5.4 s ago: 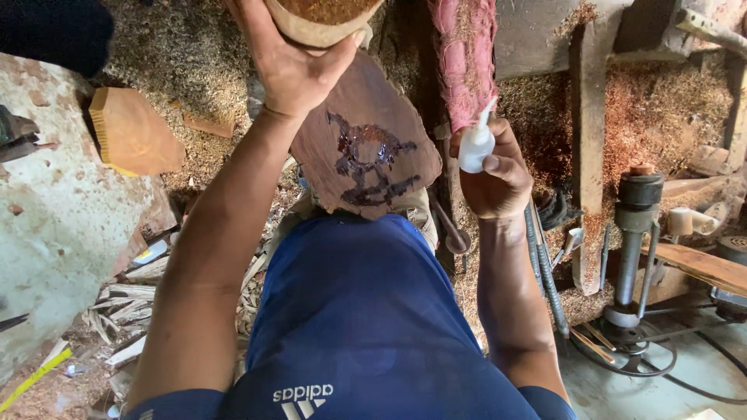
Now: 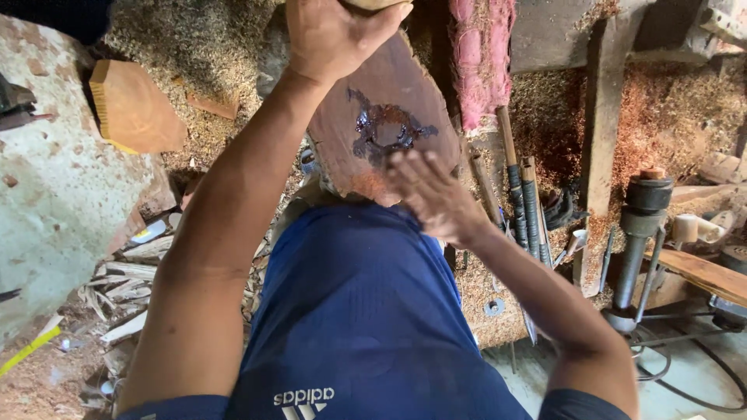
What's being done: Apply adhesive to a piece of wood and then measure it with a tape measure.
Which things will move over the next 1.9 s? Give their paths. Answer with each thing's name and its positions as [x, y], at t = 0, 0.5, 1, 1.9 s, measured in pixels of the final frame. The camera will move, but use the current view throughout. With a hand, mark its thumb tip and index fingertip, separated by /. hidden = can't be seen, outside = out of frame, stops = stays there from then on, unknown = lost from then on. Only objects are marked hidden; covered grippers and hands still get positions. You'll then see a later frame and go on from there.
round wooden bowl of sawdust: hidden hidden outside [477, 190]
right hand: [399, 197]/[395, 170] [403, 197]/[380, 174] [502, 155]/[506, 136] [534, 183]/[521, 135]

